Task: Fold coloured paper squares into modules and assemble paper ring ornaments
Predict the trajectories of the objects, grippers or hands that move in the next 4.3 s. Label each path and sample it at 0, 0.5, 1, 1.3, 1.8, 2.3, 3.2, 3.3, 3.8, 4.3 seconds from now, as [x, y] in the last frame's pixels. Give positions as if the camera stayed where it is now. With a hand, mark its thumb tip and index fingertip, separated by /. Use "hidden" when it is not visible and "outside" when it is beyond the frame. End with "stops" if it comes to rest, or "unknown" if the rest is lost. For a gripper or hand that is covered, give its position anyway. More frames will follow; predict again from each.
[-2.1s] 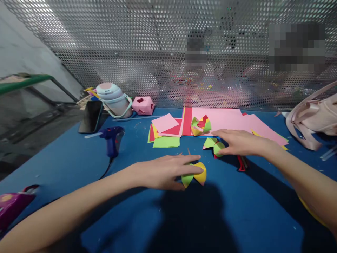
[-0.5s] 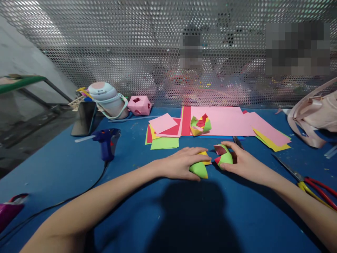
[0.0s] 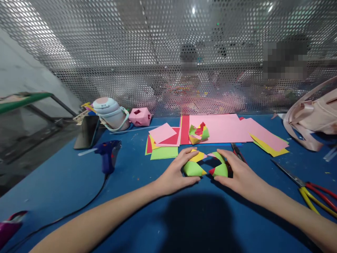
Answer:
green, pink and red folded paper module: [219, 166] [215, 166] [213, 167] [211, 167] [212, 174] [213, 175] [211, 172] stops
left hand: [199, 179]/[200, 153] [202, 179]/[201, 154] [200, 176]/[199, 150] [201, 175]/[199, 151] [198, 177]/[205, 164] [199, 180]/[204, 168] [197, 178]/[204, 166] [197, 178]/[204, 166] [197, 179]/[204, 165] [199, 177]/[201, 156]
right hand: [217, 175]/[215, 150] [215, 174]/[214, 150] [212, 175]/[209, 154] [209, 178]/[208, 155] [212, 176]/[208, 154] [212, 176]/[209, 156] [216, 183]/[208, 156] [215, 183]/[207, 156] [215, 181]/[207, 155] [210, 182]/[206, 155]

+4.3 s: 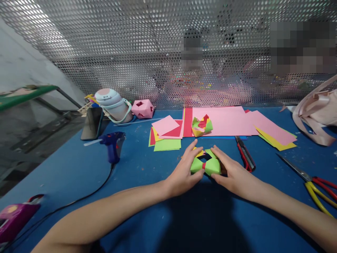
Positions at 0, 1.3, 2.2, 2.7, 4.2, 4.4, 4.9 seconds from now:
green, pink and red folded paper module: [212, 164] [211, 164] [211, 173] [212, 177] [214, 170] [213, 171] [213, 173]
left hand: [202, 169]/[204, 149] [201, 167]/[198, 146] [196, 178]/[203, 154] [194, 182]/[206, 155] [200, 178]/[207, 165] [202, 176]/[208, 163] [207, 181]/[202, 149]
right hand: [213, 175]/[209, 148] [209, 162]/[206, 147] [214, 184]/[205, 154] [218, 184]/[203, 156] [218, 180]/[205, 153] [213, 181]/[205, 152] [209, 183]/[206, 150]

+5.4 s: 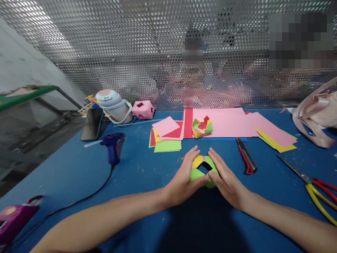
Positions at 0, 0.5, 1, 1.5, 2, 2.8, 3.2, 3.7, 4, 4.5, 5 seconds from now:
green and yellow folded paper module: [197, 170] [198, 172] [198, 170] [197, 162] [196, 163] [196, 161] [195, 162] [195, 163] [195, 164] [196, 165] [192, 165]
green, pink and red folded paper module: [211, 171] [209, 174] [210, 172] [210, 164] [211, 165] [210, 164] [209, 164] [209, 166] [212, 166] [213, 168] [208, 175]
left hand: [208, 178]/[201, 151] [207, 177]/[206, 155] [206, 173]/[202, 151] [206, 166]/[201, 142] [196, 177]/[201, 145] [196, 178]/[200, 142] [194, 177]/[200, 143] [195, 177]/[201, 146] [195, 181]/[202, 148] [196, 186]/[204, 151] [194, 149]/[201, 151]
right hand: [210, 173]/[208, 151] [208, 175]/[204, 154] [209, 172]/[206, 151] [210, 164]/[211, 142] [215, 179]/[210, 145] [213, 177]/[209, 144] [214, 175]/[208, 146] [216, 178]/[208, 150] [218, 179]/[208, 153] [219, 182]/[208, 156] [213, 173]/[206, 155]

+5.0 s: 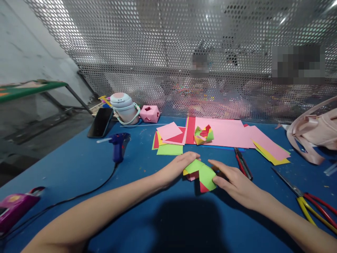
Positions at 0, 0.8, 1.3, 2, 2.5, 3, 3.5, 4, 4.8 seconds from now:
green and yellow folded paper module: [193, 169] [201, 165] [209, 161] [213, 165] stops
green, pink and red folded paper module: [207, 179] [212, 175] [224, 171] [228, 173] [225, 164] stops
yellow, red and green folded paper module: [206, 135] [206, 135] [206, 135] [205, 134] [201, 145] [192, 186] [188, 195] [188, 196] [184, 198]
pink, yellow and green folded paper module: [199, 138] [199, 138] [199, 138] [198, 135] [187, 145] [186, 167] [183, 177] [188, 181] [191, 183]
left hand: [196, 154]/[202, 157] [202, 161]/[204, 155] [202, 158]/[204, 144] [201, 144]/[201, 141] [184, 157]/[186, 155] [177, 174]/[184, 149] [184, 197]/[186, 160] [183, 202]/[194, 168] [186, 214]/[193, 173]
right hand: [212, 178]/[206, 161] [217, 158]/[207, 155] [227, 152]/[211, 154] [226, 153]/[214, 158] [231, 152]/[226, 139] [203, 178]/[198, 167] [187, 219]/[192, 174] [196, 217]/[201, 175] [194, 215]/[198, 178]

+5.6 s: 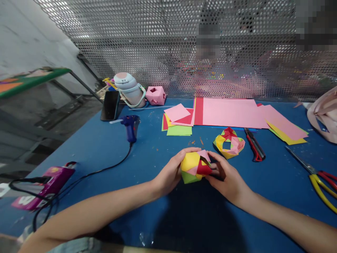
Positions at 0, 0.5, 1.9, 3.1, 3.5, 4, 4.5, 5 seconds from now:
yellow, red and green folded paper module: [195, 167] [195, 170] [194, 167] [196, 157] [197, 161] [203, 158] [204, 166] [202, 172]
pink, yellow and green folded paper module: [203, 157] [205, 157] [215, 182] [216, 179] [216, 178] [217, 176] [213, 184] [211, 190]
left hand: [187, 149]/[198, 150] [193, 157]/[200, 151] [190, 182]/[202, 153] [192, 169]/[198, 143] [191, 177]/[201, 146] [199, 170]/[203, 149] [199, 177]/[204, 159] [201, 196]/[209, 159]
right hand: [206, 178]/[206, 154] [206, 177]/[205, 154] [209, 200]/[212, 156] [220, 198]/[211, 164] [220, 192]/[210, 165] [221, 190]/[212, 161] [216, 198]/[206, 166] [218, 203]/[202, 174]

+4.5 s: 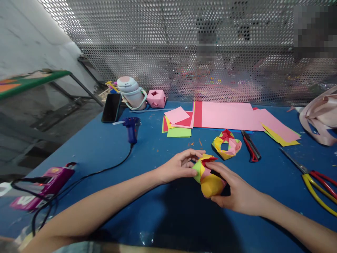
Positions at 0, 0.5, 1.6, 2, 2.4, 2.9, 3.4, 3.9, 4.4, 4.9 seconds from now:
yellow, red and green folded paper module: [203, 166] [201, 171] [192, 158] [198, 167] [198, 167] [197, 166] [197, 167] [198, 166] [199, 167] [200, 170]
pink, yellow and green folded paper module: [212, 183] [209, 190] [223, 168] [221, 166] [221, 168] [219, 166] [216, 166] [213, 167] [212, 174] [214, 174]
left hand: [198, 175]/[203, 159] [200, 194]/[208, 159] [195, 177]/[198, 147] [200, 188]/[205, 155] [199, 186]/[205, 155] [198, 179]/[204, 153] [196, 179]/[204, 155] [196, 179]/[203, 152] [196, 183]/[207, 155] [198, 186]/[207, 159]
right hand: [215, 197]/[205, 166] [217, 202]/[201, 174] [223, 180]/[218, 157] [221, 178]/[221, 154] [219, 181]/[218, 155] [220, 175]/[217, 155] [217, 176]/[215, 155] [213, 179]/[212, 153] [209, 185]/[208, 157] [213, 177]/[211, 155]

